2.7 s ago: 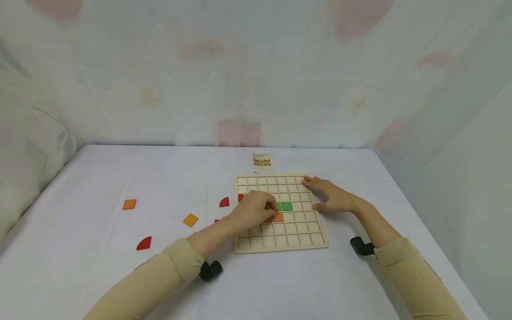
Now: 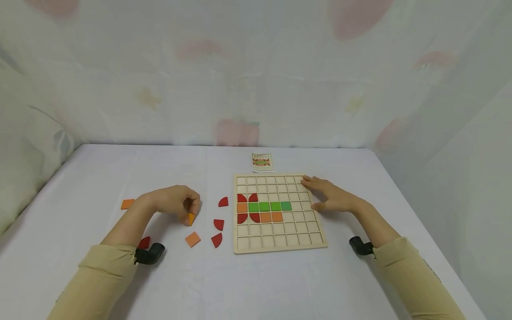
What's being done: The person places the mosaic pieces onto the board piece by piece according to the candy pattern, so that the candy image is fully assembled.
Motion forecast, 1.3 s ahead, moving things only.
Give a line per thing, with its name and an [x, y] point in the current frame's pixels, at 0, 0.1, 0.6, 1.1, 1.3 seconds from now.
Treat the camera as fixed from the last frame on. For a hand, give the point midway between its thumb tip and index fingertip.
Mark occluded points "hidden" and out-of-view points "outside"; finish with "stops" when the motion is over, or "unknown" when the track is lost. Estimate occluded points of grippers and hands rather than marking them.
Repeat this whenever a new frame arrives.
yellow-orange square tile: [190, 219] [190, 217] [201, 215] [224, 210] [236, 211]
left hand: [184, 221] [185, 221] [196, 215] [219, 208] [229, 208]

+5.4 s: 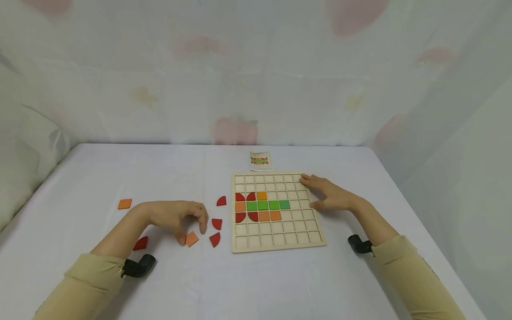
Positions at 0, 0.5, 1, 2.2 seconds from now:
orange square tile: [191, 238] [195, 236] [198, 235] [219, 208]
left hand: [186, 241] [189, 239] [190, 237] [214, 215]

